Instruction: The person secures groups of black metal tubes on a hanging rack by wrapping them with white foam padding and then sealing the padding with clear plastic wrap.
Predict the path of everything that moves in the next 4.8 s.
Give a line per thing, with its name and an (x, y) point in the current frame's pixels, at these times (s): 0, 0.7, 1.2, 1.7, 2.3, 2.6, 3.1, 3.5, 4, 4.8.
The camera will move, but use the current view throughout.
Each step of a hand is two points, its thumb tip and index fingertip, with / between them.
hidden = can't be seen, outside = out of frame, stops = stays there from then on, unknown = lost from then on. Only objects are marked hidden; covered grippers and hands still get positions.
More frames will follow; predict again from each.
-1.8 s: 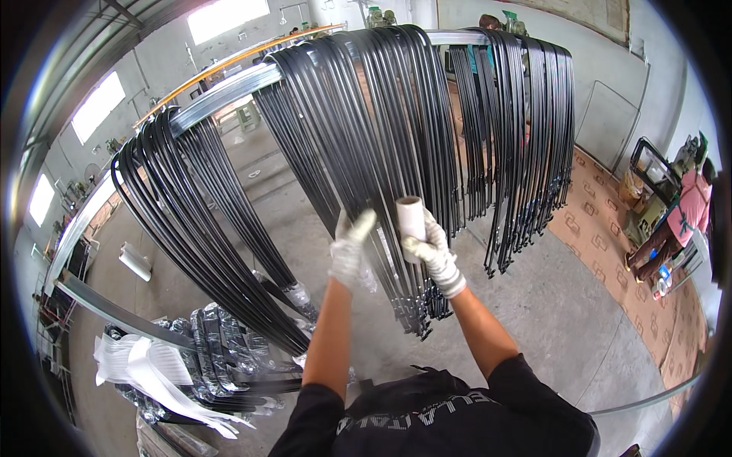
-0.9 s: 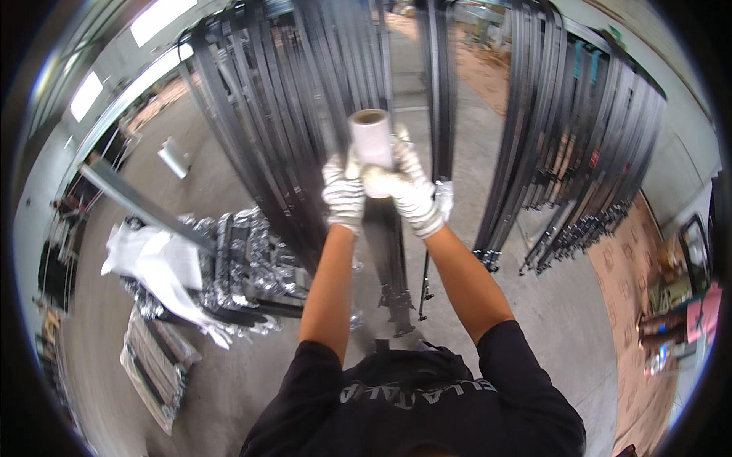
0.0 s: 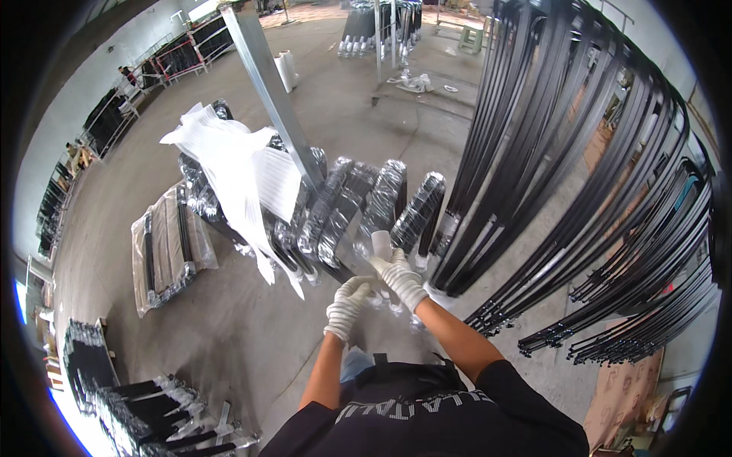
small roll of clear plastic wrap: (383, 249) (342, 196) stops
white foam padding sheet: (232, 177) (232, 177) (234, 174) (228, 184) (262, 180) (279, 185) (337, 224) (412, 271) (419, 314) (464, 344)
narrow white foam strip: (246, 200) (246, 200) (252, 190) (245, 193) (231, 195) (224, 204) stops
left hand: (367, 286)/(372, 281) (249, 221)/(243, 219) (258, 211)/(243, 206) (235, 202)/(233, 201) (236, 221)/(232, 216) (291, 246)/(317, 245) (312, 208)/(329, 203) (383, 208)/(389, 207) (415, 255)/(421, 246) (429, 347)/(428, 339)
right hand: (371, 257)/(387, 255) (327, 214)/(344, 192) (302, 225)/(311, 207) (261, 234)/(265, 233) (323, 207)/(324, 198) (357, 221)/(356, 210) (417, 313)/(408, 300) (410, 289)/(401, 261) (424, 272)/(421, 260) (446, 335)/(447, 324)

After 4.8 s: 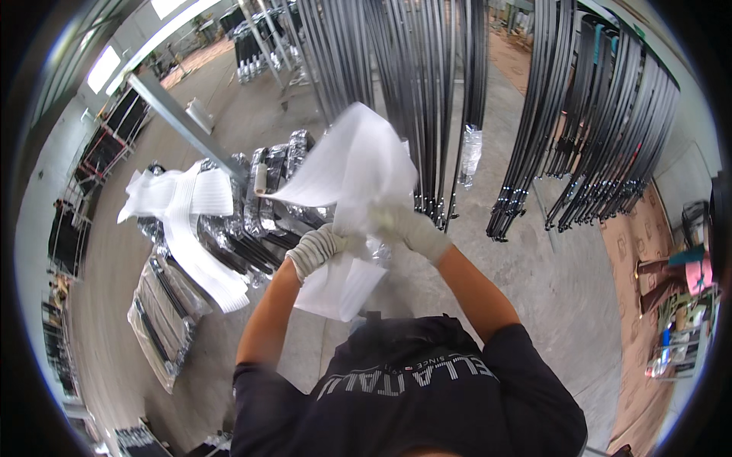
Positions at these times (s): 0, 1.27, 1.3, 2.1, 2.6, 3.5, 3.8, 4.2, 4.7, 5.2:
white foam padding sheet: (357, 206) (377, 318) (379, 321) (393, 317) (383, 298) (388, 313) (392, 305) (376, 311) (375, 306) (352, 306)
left hand: (358, 244)/(359, 241) (360, 274)/(365, 270) (361, 281)/(367, 276) (382, 291)/(378, 284) (391, 269)/(392, 268) (385, 285)/(389, 282) (390, 297)/(392, 288) (389, 304)/(389, 294) (377, 292)/(375, 289) (359, 280)/(362, 278)
right hand: (366, 226)/(368, 221) (377, 282)/(382, 274) (377, 285)/(383, 276) (393, 306)/(392, 271) (411, 280)/(412, 276) (412, 299)/(410, 288) (413, 298)/(409, 279) (408, 312)/(404, 295) (401, 304)/(398, 283) (383, 282)/(382, 265)

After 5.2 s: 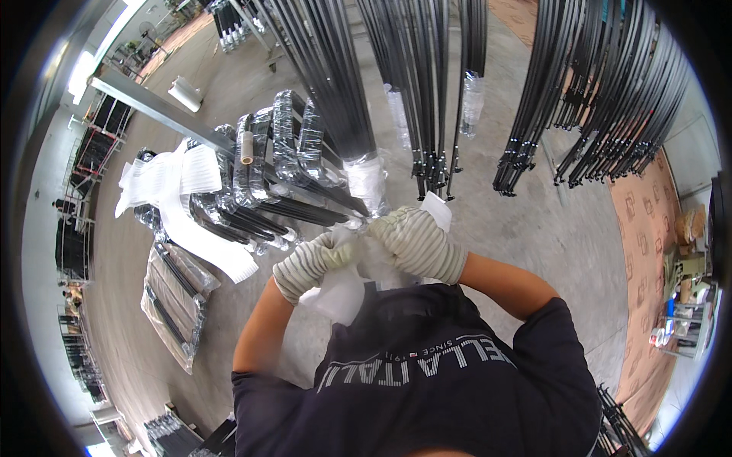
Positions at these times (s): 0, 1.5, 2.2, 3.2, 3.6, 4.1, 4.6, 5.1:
white foam padding sheet: (349, 280) (212, 261) (306, 199) (440, 249) (430, 239) (432, 221) (448, 207) (463, 200)
bundle of curved black metal tubes: (417, 86) (417, 86) (417, 86) (413, 38) (409, 56) (398, 63) (396, 67) (390, 64)
left hand: (355, 250)/(359, 246) (198, 247)/(206, 240) (291, 176)/(291, 163) (420, 161)/(420, 154) (413, 189)/(414, 179) (428, 171)/(428, 167) (428, 167)/(427, 163) (426, 165)/(423, 162)
right hand: (382, 252)/(380, 233) (297, 67)/(321, 64) (330, 228)/(332, 222) (455, 233)/(453, 233) (415, 235)/(411, 232) (425, 217)/(423, 209) (425, 193)/(424, 183) (430, 187)/(432, 182)

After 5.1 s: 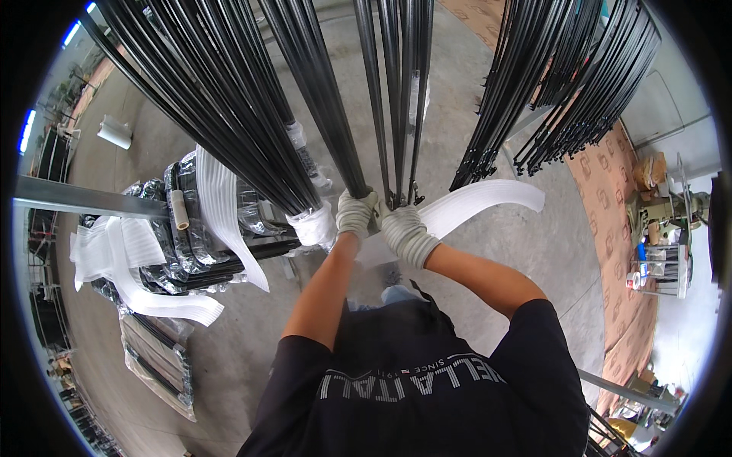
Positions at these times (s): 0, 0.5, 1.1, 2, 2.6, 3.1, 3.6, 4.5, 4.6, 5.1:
white foam padding sheet: (423, 223) (393, 251) (372, 262) (376, 260) (381, 266) (381, 270) (378, 267) (391, 266) stops
bundle of curved black metal tubes: (320, 91) (307, 110) (308, 112) (305, 95) (312, 115) (306, 114) (304, 117) (312, 113) stops
left hand: (377, 193)/(373, 189) (369, 212)/(368, 203) (367, 224)/(371, 208) (368, 201)/(366, 192) (373, 216)/(373, 208) (379, 218)/(380, 210) (373, 222)/(378, 213) (357, 229)/(359, 218) (359, 226)/(359, 215) (354, 214)/(351, 212)
right hand: (384, 216)/(386, 208) (387, 239)/(385, 238) (377, 242)/(373, 235) (368, 228)/(359, 216) (384, 249)/(384, 248) (381, 242)/(385, 240) (376, 238)/(380, 238) (380, 217)/(381, 211) (380, 216)/(383, 211) (394, 205)/(398, 209)

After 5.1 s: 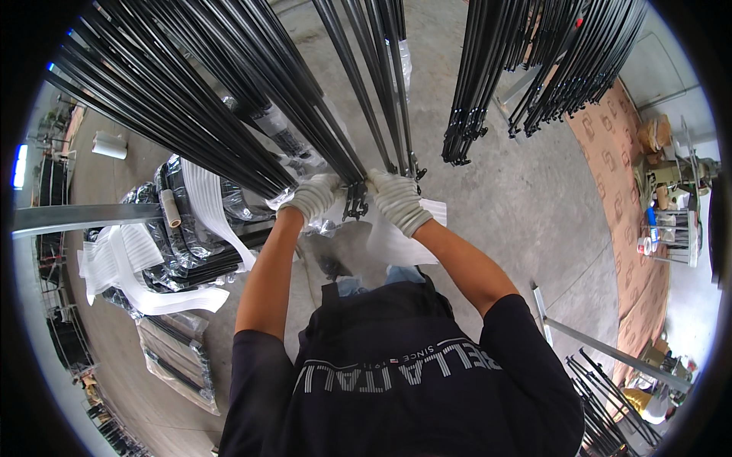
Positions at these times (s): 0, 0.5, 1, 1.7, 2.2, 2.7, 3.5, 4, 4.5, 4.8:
white foam padding sheet: (387, 238) (381, 234) (383, 228) (399, 236) (386, 248) (362, 254) (368, 246) (381, 234) (380, 240) (374, 248)
bundle of curved black metal tubes: (280, 91) (277, 87) (267, 83) (286, 90) (299, 84) (265, 78) (246, 97) (250, 93) (272, 91) (294, 85)
left hand: (340, 189)/(338, 188) (342, 185)/(349, 179) (337, 183)/(347, 173) (371, 198)/(370, 190) (375, 202)/(377, 190) (360, 206)/(367, 196) (348, 212)/(355, 203) (347, 216)/(350, 205) stops
right hand: (382, 176)/(387, 181) (375, 191)/(380, 186) (388, 188)/(390, 180) (381, 198)/(386, 192) (380, 208)/(382, 193) (368, 228)/(366, 228) (388, 220)/(389, 221) (393, 219)/(391, 210) (381, 211)/(382, 209) (374, 200)/(379, 200)

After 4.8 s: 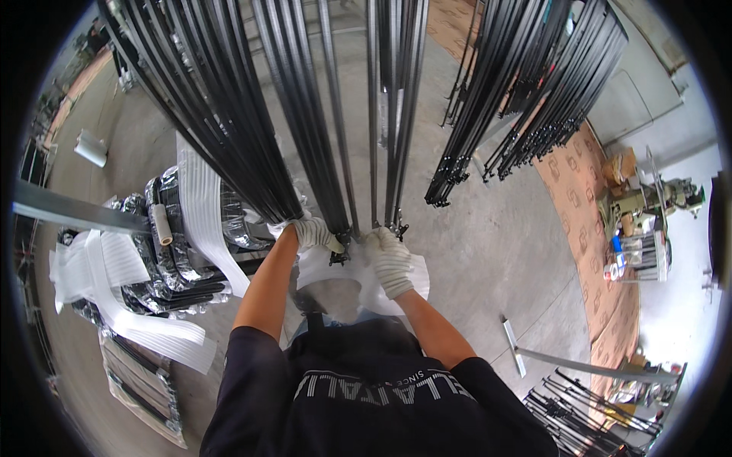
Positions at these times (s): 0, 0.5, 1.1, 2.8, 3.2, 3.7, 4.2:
white foam padding sheet: (368, 280) (377, 278) (379, 269) (383, 262) (381, 267) (372, 270) (385, 273)
bundle of curved black metal tubes: (303, 120) (332, 116) (335, 109) (327, 97) (324, 104) (286, 60) (284, 66)
left hand: (339, 248)/(341, 244) (353, 248)/(353, 232) (348, 237)/(348, 223) (350, 228)/(353, 211) (356, 233)/(356, 217) (354, 224)/(346, 218) (362, 224)/(348, 208)
right hand: (371, 235)/(375, 236) (370, 243)/(377, 236) (371, 232)/(374, 227) (372, 223)/(366, 213) (362, 226)/(358, 214) (348, 232)/(344, 208) (360, 230)/(350, 204)

